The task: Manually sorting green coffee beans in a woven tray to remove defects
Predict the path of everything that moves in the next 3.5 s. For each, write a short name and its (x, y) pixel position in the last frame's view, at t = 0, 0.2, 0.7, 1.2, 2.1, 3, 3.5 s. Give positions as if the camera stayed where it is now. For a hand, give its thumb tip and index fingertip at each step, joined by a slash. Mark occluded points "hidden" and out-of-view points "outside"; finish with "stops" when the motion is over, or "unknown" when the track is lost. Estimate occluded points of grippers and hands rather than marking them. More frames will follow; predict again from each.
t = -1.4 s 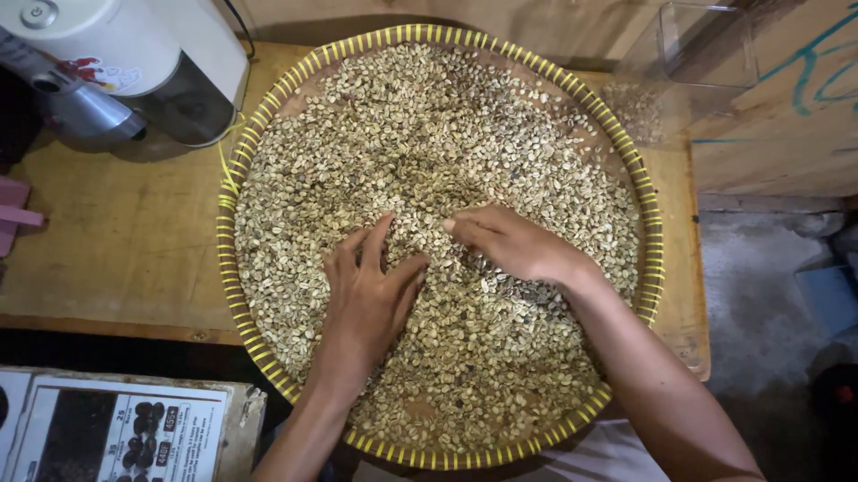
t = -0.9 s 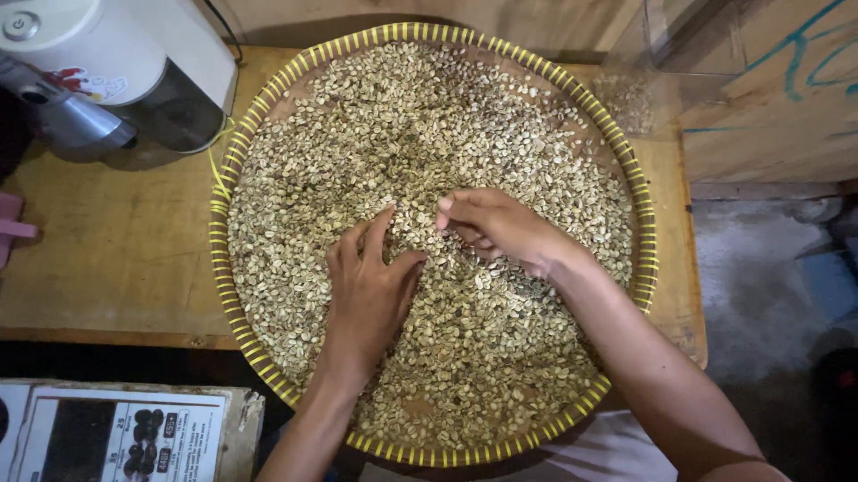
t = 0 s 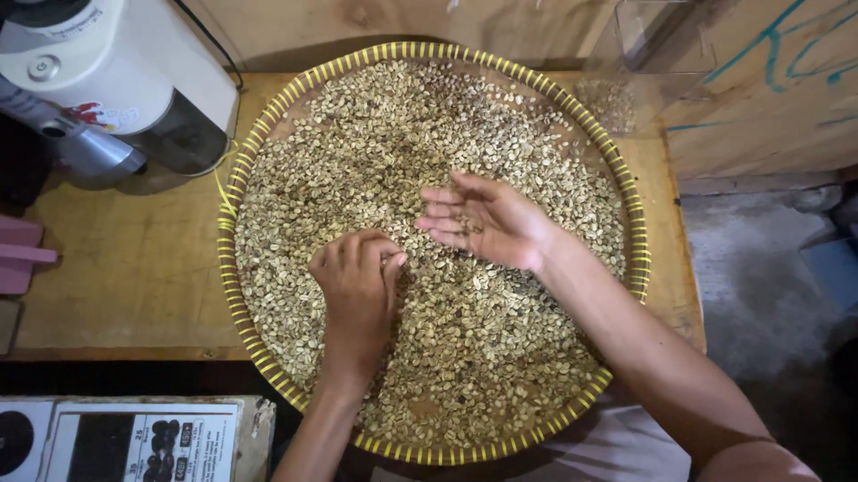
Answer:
small handful of green coffee beans: (468, 224) (458, 238) (437, 253) hidden hidden hidden hidden
left hand: (405, 263)/(394, 258) (396, 262)/(387, 257) (375, 255)/(372, 239) (412, 268)/(394, 251) (432, 294)/(390, 243) (385, 268)/(391, 253) (395, 272)/(394, 259)
right hand: (452, 175)/(423, 195) (442, 183)/(400, 223) (414, 218)/(387, 246) (501, 251)/(516, 257) (421, 249)/(451, 226) (438, 296)/(430, 290) (443, 293)/(433, 292)

